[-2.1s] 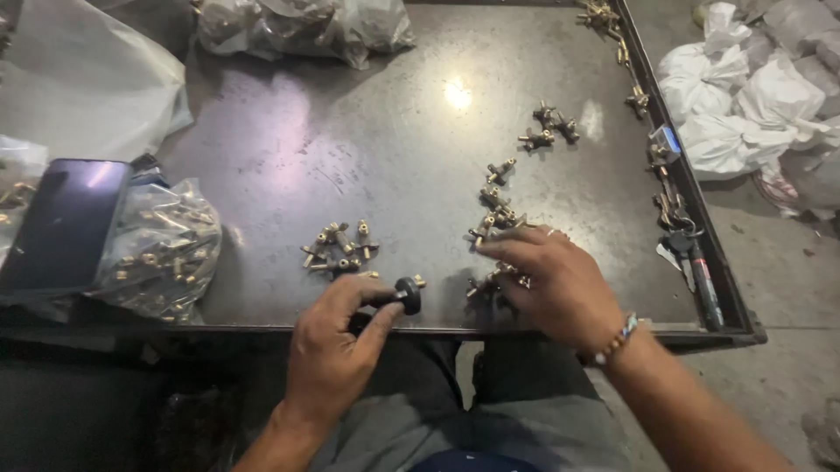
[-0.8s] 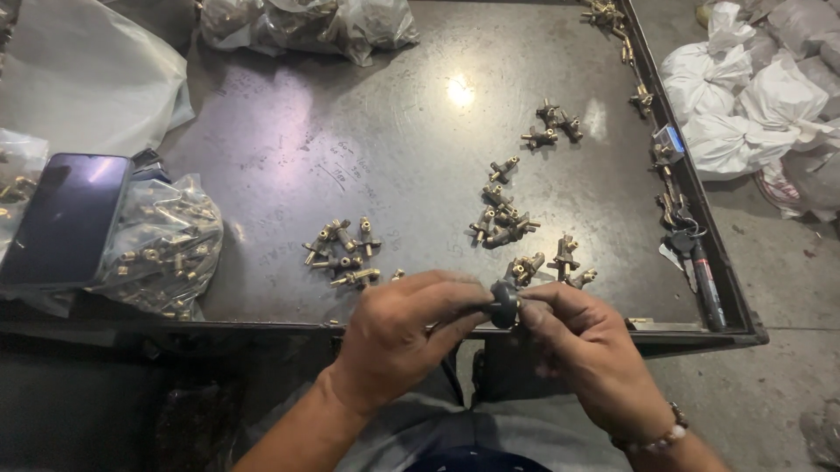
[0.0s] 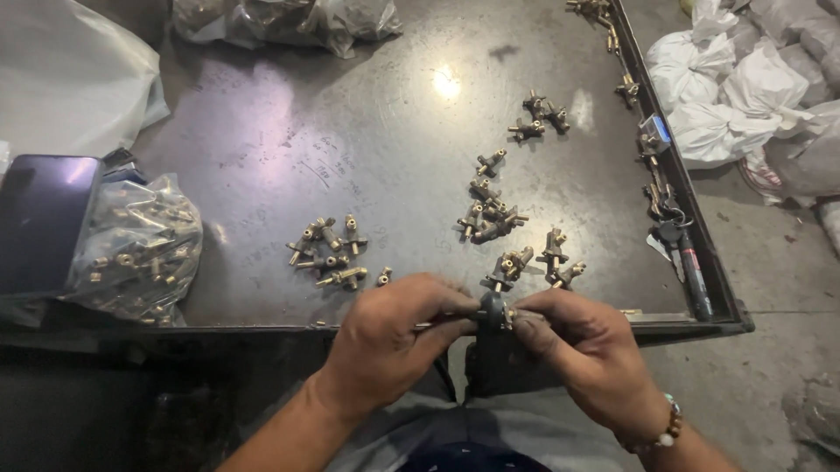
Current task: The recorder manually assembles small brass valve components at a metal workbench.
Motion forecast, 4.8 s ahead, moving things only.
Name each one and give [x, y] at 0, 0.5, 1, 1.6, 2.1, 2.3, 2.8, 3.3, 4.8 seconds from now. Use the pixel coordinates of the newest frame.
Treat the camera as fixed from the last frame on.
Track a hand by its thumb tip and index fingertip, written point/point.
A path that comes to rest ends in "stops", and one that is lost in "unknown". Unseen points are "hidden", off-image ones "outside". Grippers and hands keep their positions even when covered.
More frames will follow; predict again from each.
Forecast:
black round knob tool: [491, 315] [376, 269] [448, 276] [469, 284] [482, 306] [481, 308] [484, 317] [478, 328] [458, 283]
small brass valve: [513, 317] [396, 276] hidden hidden hidden hidden hidden hidden hidden
small brass valve: hidden [491, 222] [502, 260] [504, 286] [503, 308] [508, 306] [511, 320] [501, 328] [475, 285]
left hand: [468, 328]/[471, 305] [365, 284]/[357, 265] [437, 290]/[430, 268] [454, 298]/[452, 277] [457, 313]/[461, 297] [456, 319]/[456, 301] [463, 321]/[469, 308] [456, 323]/[468, 321] [440, 296]/[441, 275]
right hand: [523, 328]/[510, 320] [491, 238]/[488, 214] [526, 249]/[509, 248] [523, 277]/[506, 288] [513, 320]/[501, 298] [516, 318]/[510, 304] [514, 335]/[514, 310] [509, 342]/[506, 319] [481, 275]/[474, 287]

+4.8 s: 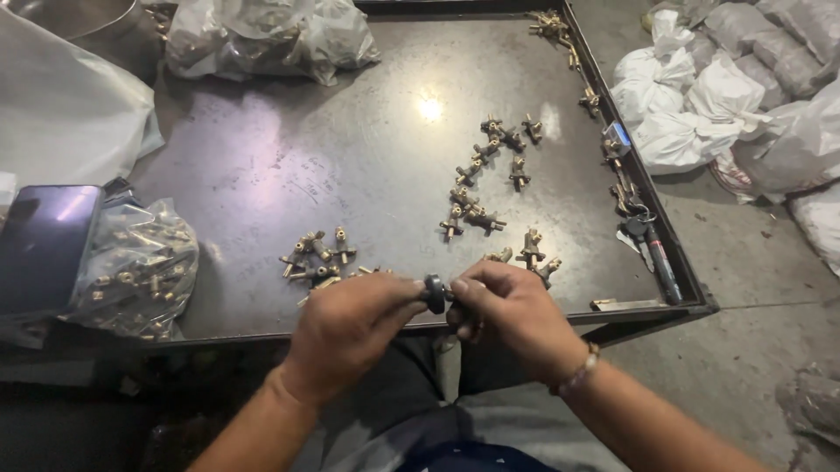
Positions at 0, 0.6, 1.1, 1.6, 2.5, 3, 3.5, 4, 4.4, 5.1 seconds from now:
black round knob tool: [433, 294] [314, 261] [401, 281] [444, 282] [360, 265] [406, 294] [447, 282] [454, 305] [457, 309] [366, 281]
small brass valve: [453, 296] [397, 286] hidden hidden hidden hidden hidden hidden hidden hidden
small brass valve: [451, 226] [451, 226] [460, 237] [471, 283] [418, 275] [428, 308] stops
small brass valve: [486, 220] [486, 220] [486, 220] [486, 220] [486, 220] [495, 235] [483, 276] [475, 300] [482, 311] [386, 311]
left hand: [418, 307]/[417, 287] [305, 279]/[298, 269] [393, 294]/[388, 276] [434, 297]/[431, 275] [348, 282]/[341, 264] [393, 306]/[391, 287] [434, 297]/[430, 277] [434, 315]/[436, 298] [440, 321]/[442, 299] [354, 294]/[348, 278]
right hand: [457, 286]/[452, 299] [472, 217]/[438, 212] [476, 247]/[473, 232] [493, 276]/[476, 285] [433, 291]/[424, 255] [491, 245]/[498, 230] [503, 275]/[495, 259] [485, 318]/[487, 297] [491, 315]/[480, 298] [448, 219]/[460, 203]

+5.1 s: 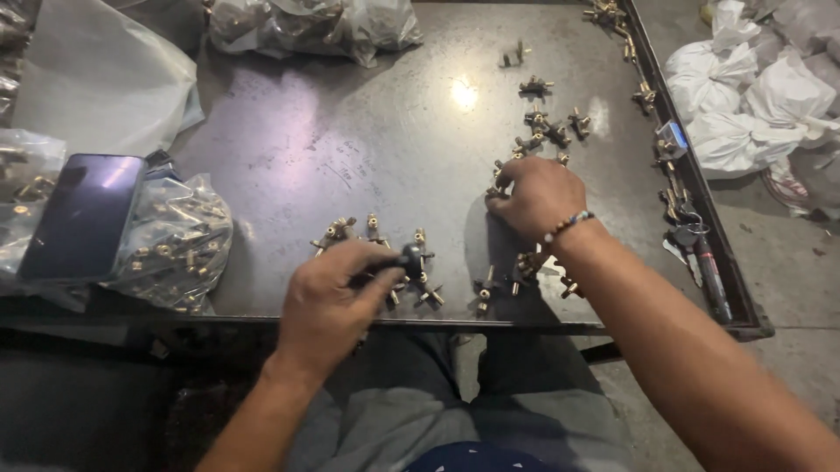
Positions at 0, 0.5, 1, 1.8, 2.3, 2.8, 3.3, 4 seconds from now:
black round knob tool: [411, 261] [475, 253] [494, 281] [451, 252] [390, 230] [468, 272] [509, 284] [500, 298]
small brass valve: [499, 193] [526, 239] [518, 283] [484, 251] [430, 287] hidden hidden hidden
small brass valve: hidden hidden hidden hidden [526, 277] [578, 239] [539, 294] [529, 298]
left hand: [397, 273]/[393, 257] [463, 268]/[460, 250] [475, 290]/[476, 275] [438, 264]/[436, 249] [380, 242]/[374, 225] [456, 282]/[452, 265] [490, 293]/[489, 276] [481, 305]/[486, 289]
right hand: [492, 205]/[506, 189] [533, 237]/[527, 218] [525, 300]/[519, 279] [515, 251]/[497, 231] [531, 281]/[520, 266] [596, 240]/[591, 227] [553, 289]/[536, 289] [534, 308]/[529, 298]

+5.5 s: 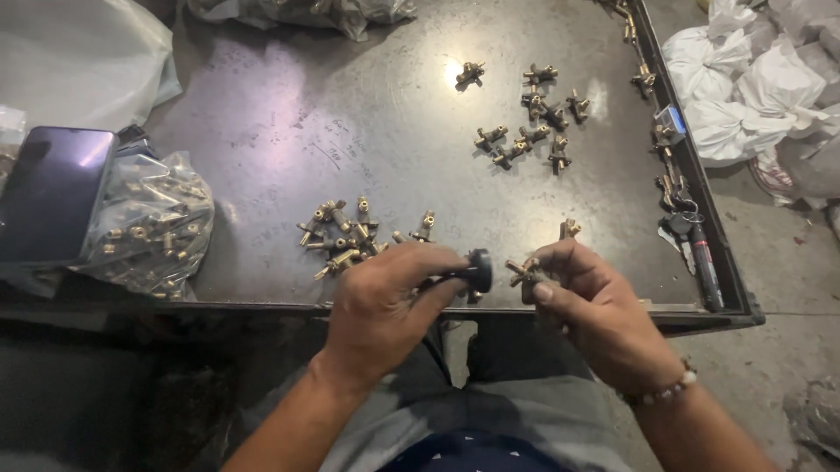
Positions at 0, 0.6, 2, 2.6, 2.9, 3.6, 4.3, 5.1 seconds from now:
black round knob tool: [478, 270] [493, 297] [484, 274] [507, 288] [493, 305] [481, 294] [455, 280] [515, 291]
small brass valve: [529, 277] [514, 297] [423, 221] stops
small brass valve: [568, 232] [568, 232] [549, 248] [532, 287] [519, 310] [508, 299] [472, 281] hidden
small brass valve: [585, 266] [585, 266] [585, 266] [585, 266] [585, 266] [585, 266] [575, 254] [536, 295]
left hand: [461, 284]/[461, 263] [472, 301]/[476, 289] [467, 289]/[466, 268] [489, 302]/[492, 278] [472, 303]/[480, 297] [460, 306]/[467, 287] [438, 294]/[436, 273] [495, 307]/[500, 284]
right hand: [541, 287]/[531, 265] [525, 312]/[512, 293] [562, 238]/[554, 242] [538, 292]/[533, 276] [525, 328]/[526, 302] [524, 299]/[515, 298] [575, 270]/[574, 256] [546, 293]/[528, 292]

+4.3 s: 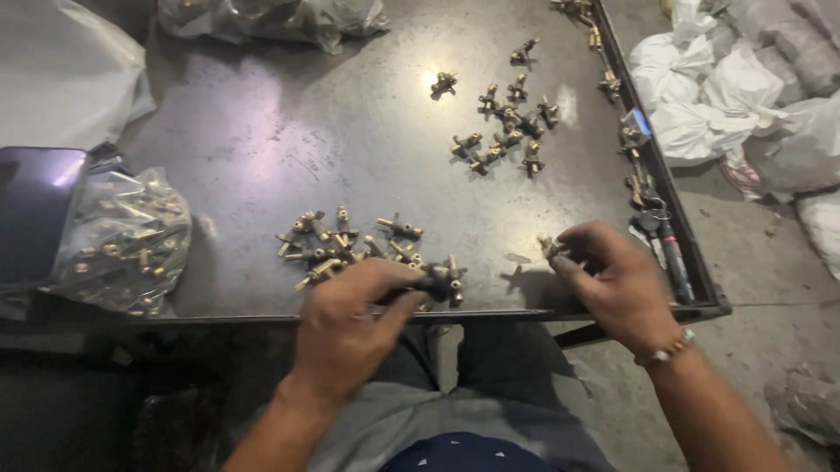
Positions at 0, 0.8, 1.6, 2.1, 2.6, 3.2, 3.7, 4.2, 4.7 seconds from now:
black round knob tool: [436, 282] [494, 290] [490, 302] [460, 293] [461, 274] [438, 244] [489, 252] [485, 275] [456, 256]
small brass valve: [556, 252] [517, 293] [516, 310] [513, 290] hidden hidden hidden hidden hidden
small brass valve: [487, 160] [487, 160] [487, 160] [487, 160] [483, 154] [541, 211] [512, 260] [509, 273] [522, 251]
left hand: [420, 295]/[416, 276] [474, 307]/[478, 283] [463, 318]/[477, 303] [444, 309]/[444, 292] [453, 289]/[445, 279] [437, 261]/[428, 250] [476, 266]/[472, 248] [468, 270]/[473, 270] [449, 276]/[453, 264]
right hand: [558, 268]/[556, 254] [527, 290]/[510, 290] [524, 295]/[514, 318] [516, 300]/[506, 301] [497, 157]/[491, 136] [547, 226]/[543, 208] [533, 251]/[515, 254] [513, 289]/[505, 270] [538, 241]/[523, 261]

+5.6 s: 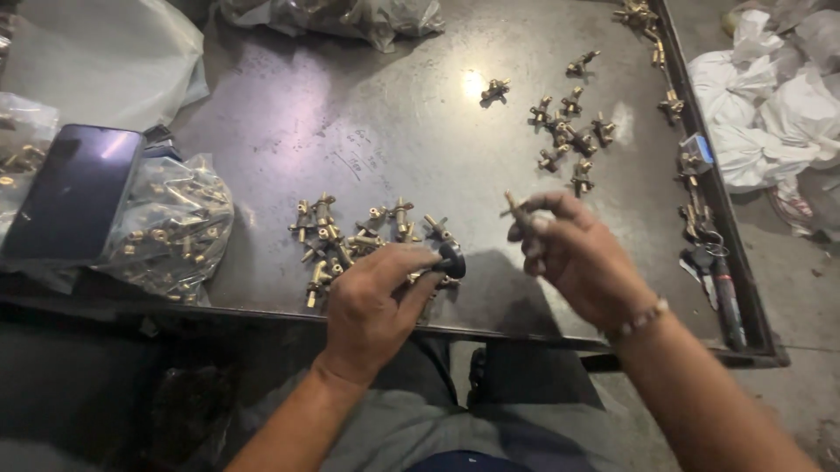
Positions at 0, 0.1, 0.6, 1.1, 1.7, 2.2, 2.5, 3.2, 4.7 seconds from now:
black round knob tool: [450, 261] [468, 261] [504, 287] [488, 290] [500, 312] [518, 319] [508, 326] [400, 242] [516, 287]
small brass valve: [522, 218] [522, 243] [523, 292] [517, 296] [524, 315] [536, 322] [530, 328] [420, 284] hidden
small brass valve: [493, 92] [493, 92] [493, 92] [493, 92] [493, 92] [493, 92] [493, 92] [493, 92] [542, 294]
left hand: [441, 275]/[436, 258] [453, 273]/[447, 254] [486, 299]/[486, 278] [471, 292]/[476, 270] [478, 312]/[484, 299] [486, 333]/[504, 317] [488, 336]/[492, 317] [389, 255]/[383, 238] [501, 296]/[496, 279]
right hand: [532, 226]/[525, 212] [536, 252]/[527, 236] [540, 284]/[520, 279] [530, 306]/[517, 286] [533, 323]/[518, 305] [547, 316]/[532, 336] [542, 336]/[527, 330] [482, 146]/[478, 112] [563, 304]/[554, 284]

